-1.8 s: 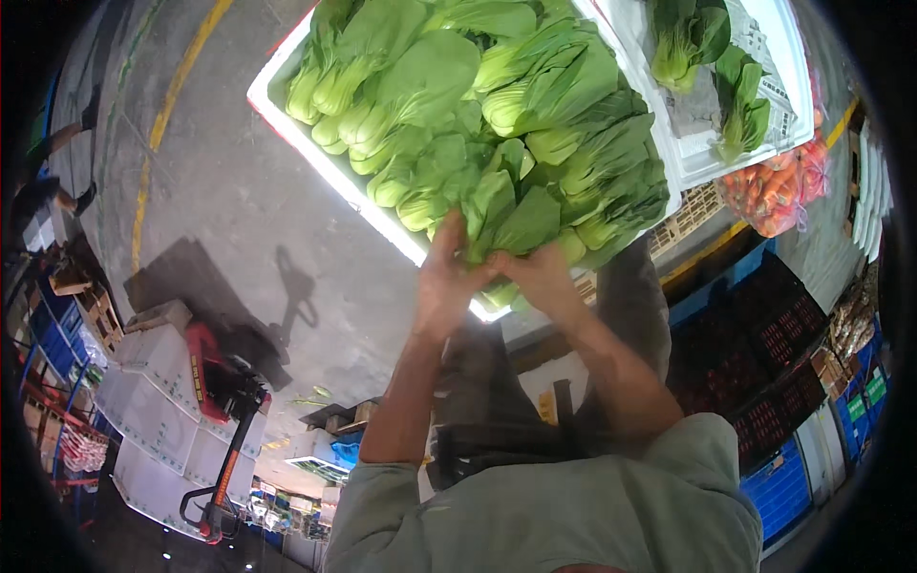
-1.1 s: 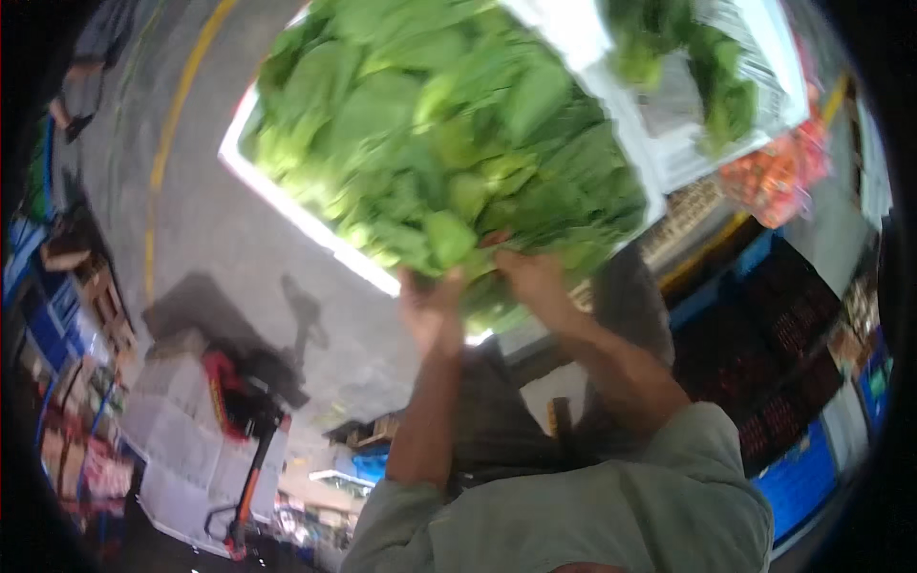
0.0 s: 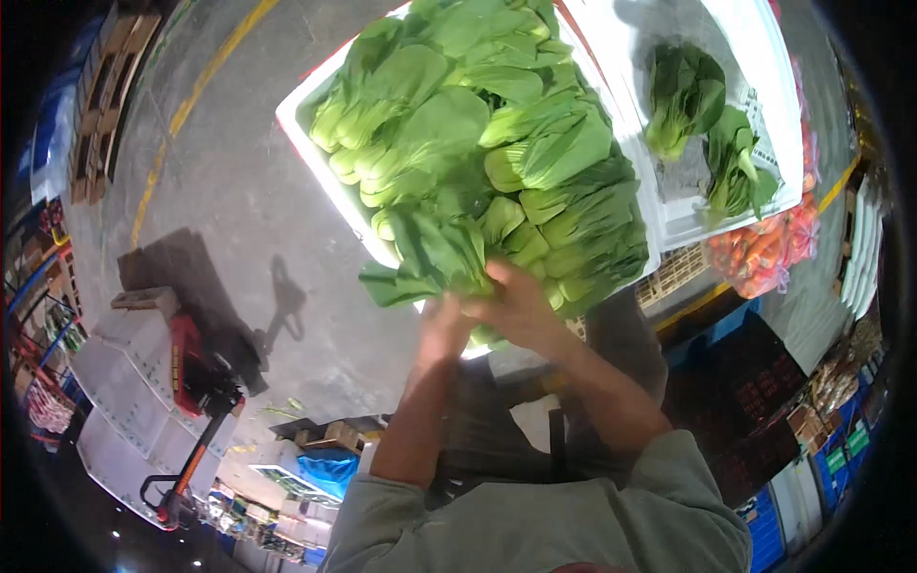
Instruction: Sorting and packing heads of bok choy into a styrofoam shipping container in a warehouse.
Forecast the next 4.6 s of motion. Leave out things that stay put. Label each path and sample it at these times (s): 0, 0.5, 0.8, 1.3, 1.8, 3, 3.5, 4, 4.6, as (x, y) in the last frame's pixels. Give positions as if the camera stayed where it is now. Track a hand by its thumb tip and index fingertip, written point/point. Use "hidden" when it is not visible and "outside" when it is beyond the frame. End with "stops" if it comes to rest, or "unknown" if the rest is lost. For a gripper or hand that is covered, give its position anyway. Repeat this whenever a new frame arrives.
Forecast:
bok choy head: (430, 261) (452, 255) hidden hidden hidden hidden hidden hidden hidden
bok choy head: (423, 146) (423, 146) (423, 146) (432, 131) (384, 170) (409, 165) (394, 177) (438, 163) (438, 163)
left hand: (450, 283)/(468, 266) (481, 306)/(474, 282) (482, 226)/(465, 188) (498, 238)/(482, 200) (499, 229)/(476, 189) (480, 213)/(448, 172) (482, 211)/(455, 172) (485, 212)/(460, 173) (485, 208)/(454, 164)
right hand: (475, 300)/(479, 269) (506, 237)/(492, 201) (501, 233)/(489, 199) (380, 176)/(361, 161) (451, 173)/(420, 107) (480, 164)/(450, 137) (405, 167)/(407, 149) (394, 179)/(402, 170) (746, 128)/(757, 121)

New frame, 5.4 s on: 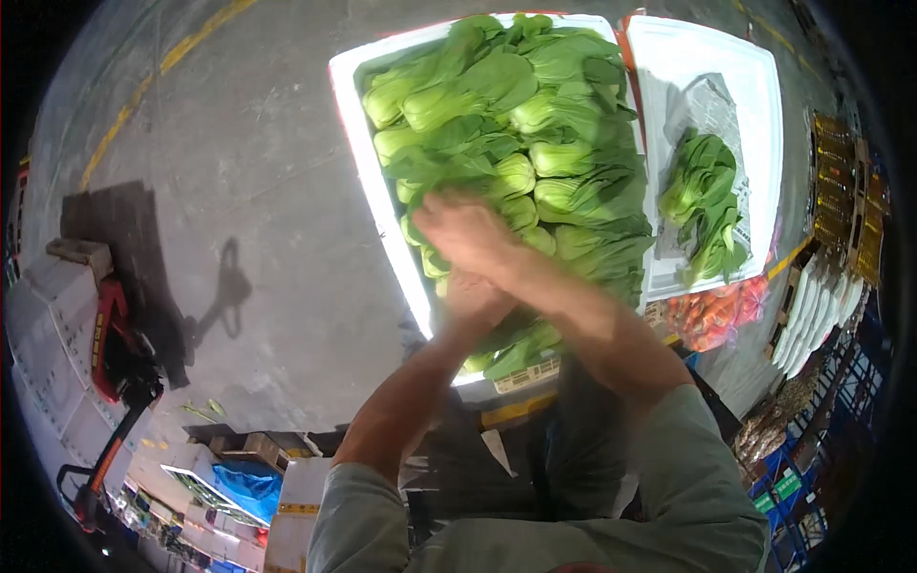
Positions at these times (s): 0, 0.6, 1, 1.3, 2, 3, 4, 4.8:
bok choy head: (467, 90) (467, 90) (454, 94) (455, 99) (563, 227) (639, 407) (549, 318) (425, 147)
left hand: (519, 269)/(506, 233) (487, 190)/(473, 146) (438, 123)/(427, 84) (463, 149)/(415, 131) (498, 337)/(506, 302) (625, 532)/(661, 457) (558, 421)/(557, 361) (481, 202)/(502, 162)
right hand: (430, 229)/(430, 224) (715, 218)/(713, 211) (584, 278)/(585, 264) (534, 285)/(532, 269) (536, 352)/(561, 281) (635, 525)/(671, 482) (625, 441)/(591, 399) (722, 298)/(703, 294)

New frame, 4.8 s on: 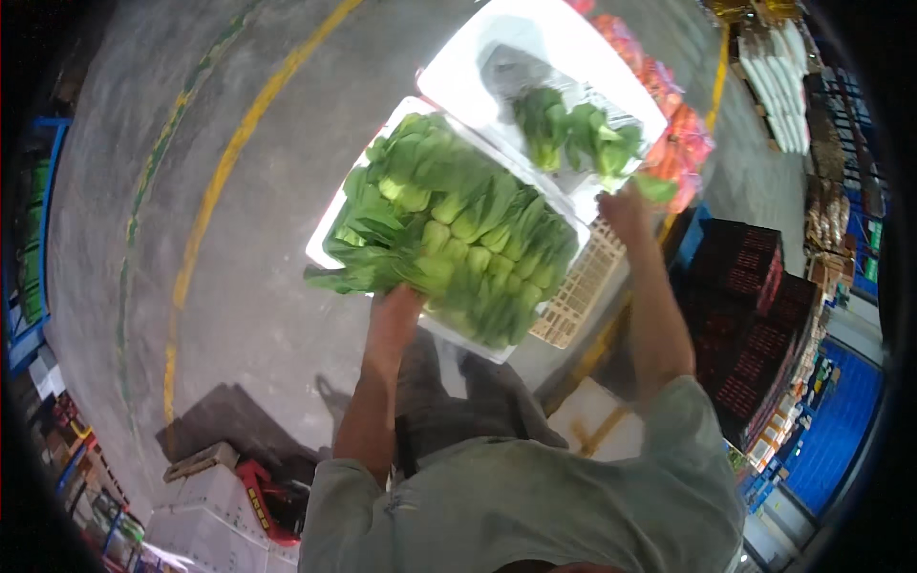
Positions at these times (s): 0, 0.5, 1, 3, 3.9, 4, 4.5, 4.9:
bok choy head: (375, 272) (394, 322) (453, 304) (398, 252) stops
loose bok choy leaf: (648, 186) (602, 140) (602, 140) hidden hidden hidden hidden hidden
left hand: (412, 281)/(411, 250) (428, 332)/(420, 315) (367, 268)/(355, 256) (208, 343)/(215, 330) (217, 56)/(225, 57) (261, 71)/(277, 72) (414, 143)/(431, 148) (447, 115)/(457, 125)
right hand: (621, 187)/(616, 190) (436, 326)/(422, 298) (490, 293)/(464, 279) (293, 322)/(314, 312) (167, 175)/(168, 176) (210, 144)/(211, 150) (380, 187)/(394, 195) (375, 186)/(397, 200)

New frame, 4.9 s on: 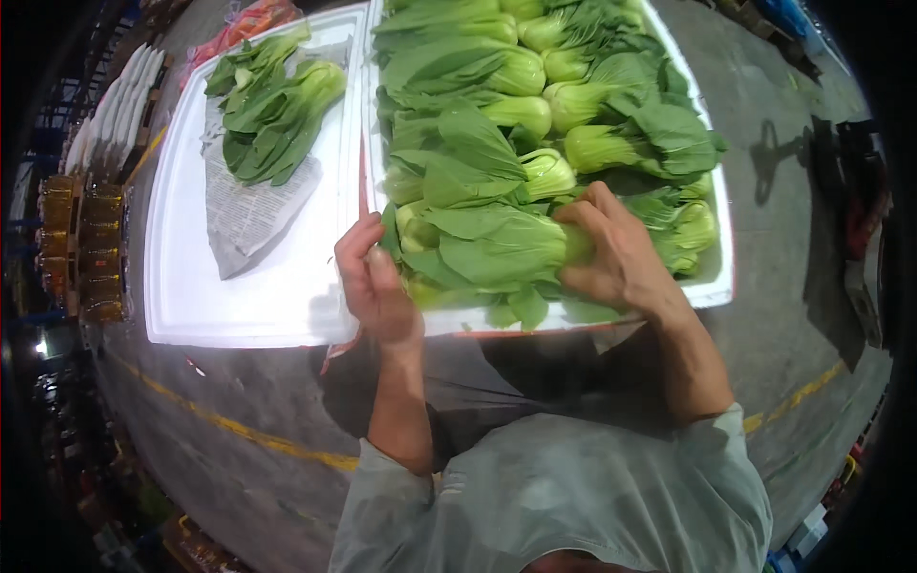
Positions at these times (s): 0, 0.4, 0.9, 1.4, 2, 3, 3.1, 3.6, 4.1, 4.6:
bok choy head: (504, 246) (662, 143) (569, 164) (538, 158) (274, 213) stops
bok choy head: hidden (457, 291) (457, 291) (457, 291) (457, 291) (492, 275) (465, 238) (380, 319) (440, 290) (370, 314)
left hand: (369, 250)/(375, 225) (365, 239)/(381, 216) (382, 230)/(394, 214) (397, 225)/(407, 215) (381, 230)/(389, 217) (445, 274)/(431, 242) (416, 257)/(402, 226) (391, 341)/(411, 245) (467, 333)/(455, 259) (400, 293)/(429, 241)
right hand: (571, 271)/(567, 217) (700, 198)/(643, 158) (614, 212)/(564, 207) (609, 200)/(558, 182) (489, 159)/(471, 126) (603, 213)/(599, 203) (610, 212)/(604, 200) (500, 348)/(498, 304) (495, 331)/(489, 292) (510, 280)/(510, 279)

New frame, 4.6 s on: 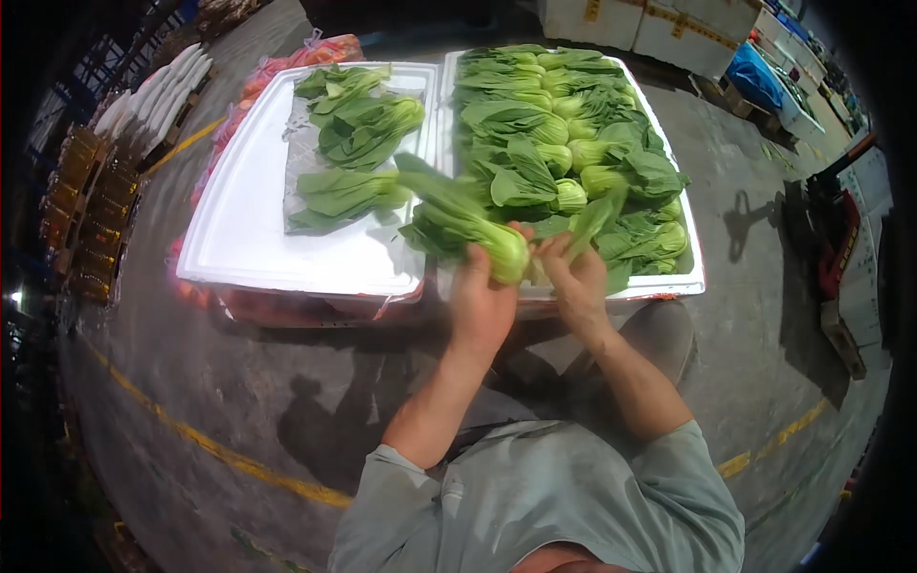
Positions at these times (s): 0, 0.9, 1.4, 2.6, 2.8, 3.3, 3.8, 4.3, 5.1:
bok choy head: (470, 232) (434, 260) (451, 252) (403, 319) (418, 316) (418, 260) (439, 258) (416, 254) (410, 295)
loose bok choy leaf: (590, 226) (318, 162) stops
left hand: (472, 247)/(492, 220) (474, 285)/(462, 248) (484, 288)/(474, 255) (435, 342)/(416, 300) (449, 349)/(434, 299) (410, 277)/(398, 260) (455, 275)/(411, 258) (444, 277)/(421, 246) (451, 307)/(426, 274)
right hand: (548, 252)/(546, 255) (485, 309)/(489, 251) (514, 290)/(494, 266) (560, 246)/(553, 234) (597, 300)/(598, 278) (607, 306)/(607, 285) (603, 338)/(605, 323) (531, 274)/(521, 249) (477, 233)/(470, 219)

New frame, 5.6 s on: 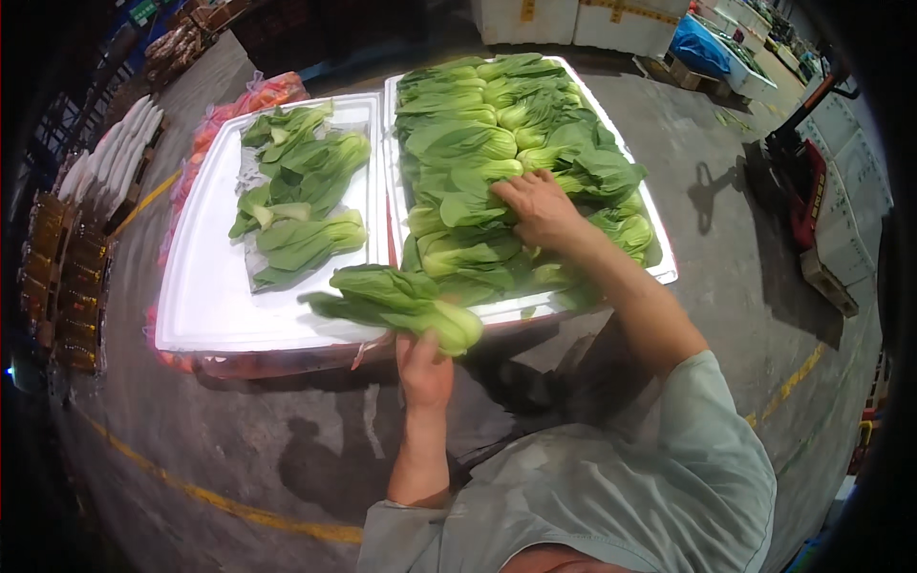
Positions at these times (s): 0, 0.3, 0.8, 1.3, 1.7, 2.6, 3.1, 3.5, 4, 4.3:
bok choy head: (401, 307) (388, 331) (424, 316) (405, 353) (379, 411) (380, 396) (383, 393) (374, 402) (377, 406) (374, 385)
bok choy head: (490, 201) (572, 148) (555, 206) (420, 305) (393, 377) (397, 357) (393, 361) (385, 367) (387, 370) (380, 348)
bok choy head: (466, 255) (466, 255) (466, 255) (466, 255) (466, 249) (600, 206) (623, 234) (615, 228) stops
bok choy head: hidden hidden hidden hidden hidden (458, 270) (465, 312) (462, 318) (475, 291) (635, 161)
left hand: (427, 335)/(421, 294) (407, 340)/(417, 298) (441, 344)/(461, 284) (405, 381)/(416, 306) (372, 441)/(397, 355) (386, 422)/(403, 335) (378, 407)/(374, 360) (355, 397)/(368, 363) (440, 371)/(397, 337) (362, 396)/(380, 327)
right hand: (522, 217)/(501, 193) (586, 172)/(563, 151) (577, 218)/(541, 214) (457, 345)/(464, 288) (444, 278)/(437, 256) (624, 194)/(638, 151) (674, 219)/(654, 184) (647, 222)/(651, 185) (508, 288)/(495, 250) (645, 174)/(601, 162)

